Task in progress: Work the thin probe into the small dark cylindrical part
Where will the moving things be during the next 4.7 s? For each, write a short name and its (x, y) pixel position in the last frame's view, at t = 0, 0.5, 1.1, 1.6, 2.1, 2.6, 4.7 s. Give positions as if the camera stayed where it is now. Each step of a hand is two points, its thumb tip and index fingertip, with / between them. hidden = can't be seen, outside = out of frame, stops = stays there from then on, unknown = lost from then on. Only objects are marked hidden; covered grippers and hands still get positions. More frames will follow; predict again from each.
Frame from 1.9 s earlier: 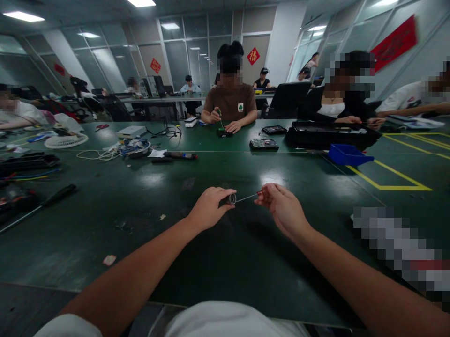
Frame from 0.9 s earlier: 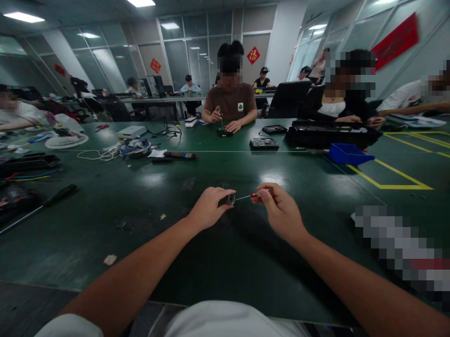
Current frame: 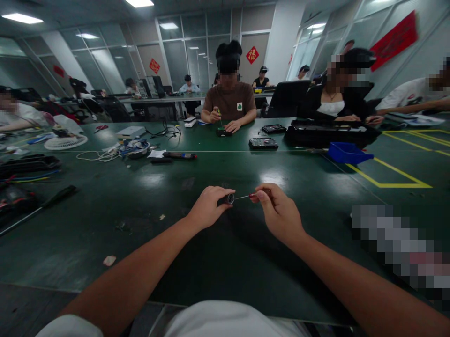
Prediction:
thin metal probe with a red handle: (250, 196) (252, 196) (253, 195) (254, 194) (260, 188) (260, 189) (252, 196)
left hand: (229, 204)/(235, 192) (230, 204)/(235, 192) (230, 205)/(235, 192) (230, 205)/(234, 193) (230, 199)/(233, 187) (239, 203)/(236, 201) unknown
right hand: (258, 191)/(255, 191) (261, 190)/(258, 191) (262, 189)/(258, 190) (264, 188)/(260, 189) (274, 186)/(269, 183) (274, 187)/(268, 184) (262, 189)/(257, 189)

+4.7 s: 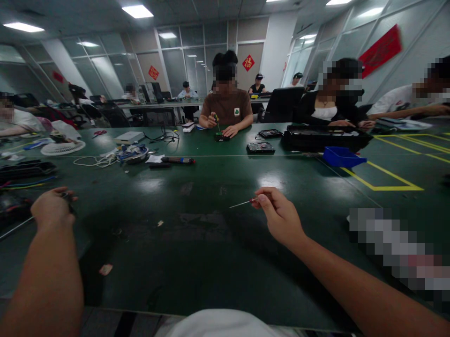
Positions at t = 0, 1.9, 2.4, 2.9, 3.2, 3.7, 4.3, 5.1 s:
small dark cylindrical part with a silver rim: hidden (75, 196) (145, 183) (217, 197) (220, 201) (223, 202) stops

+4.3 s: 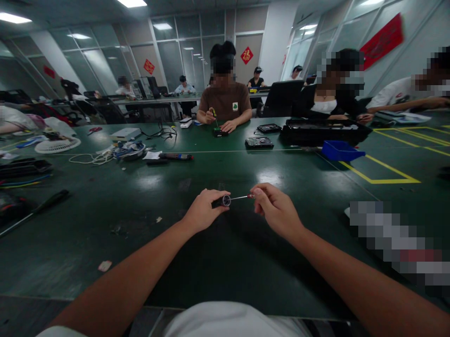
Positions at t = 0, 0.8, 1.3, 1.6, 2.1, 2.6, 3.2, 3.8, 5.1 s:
right hand: (255, 190)/(250, 195) (261, 181)/(258, 186) (258, 187)/(254, 187) (257, 187)/(254, 188) (252, 190)/(253, 198) (253, 191)/(247, 187) (255, 185)/(252, 188) (258, 183)/(254, 188) (254, 192)/(250, 192)

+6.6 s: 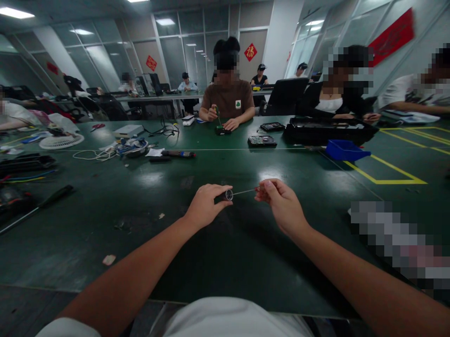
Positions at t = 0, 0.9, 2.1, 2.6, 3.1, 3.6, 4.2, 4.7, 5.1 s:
right hand: (264, 180)/(259, 185) (259, 187)/(253, 189) (261, 183)/(257, 188) (260, 183)/(257, 190) (257, 188)/(251, 192) (259, 188)/(253, 191) (264, 180)/(260, 185) (257, 187)/(255, 188) (258, 187)/(255, 188)

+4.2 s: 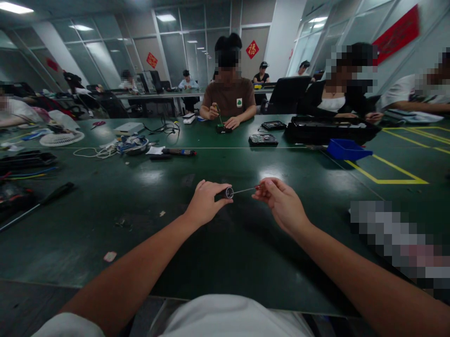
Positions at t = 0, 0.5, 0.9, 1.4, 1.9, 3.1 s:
right hand: (265, 179)/(261, 184) (258, 186)/(256, 186) (259, 186)/(256, 187) (265, 184)/(261, 184) (264, 185)/(260, 185) (269, 181)/(264, 181)

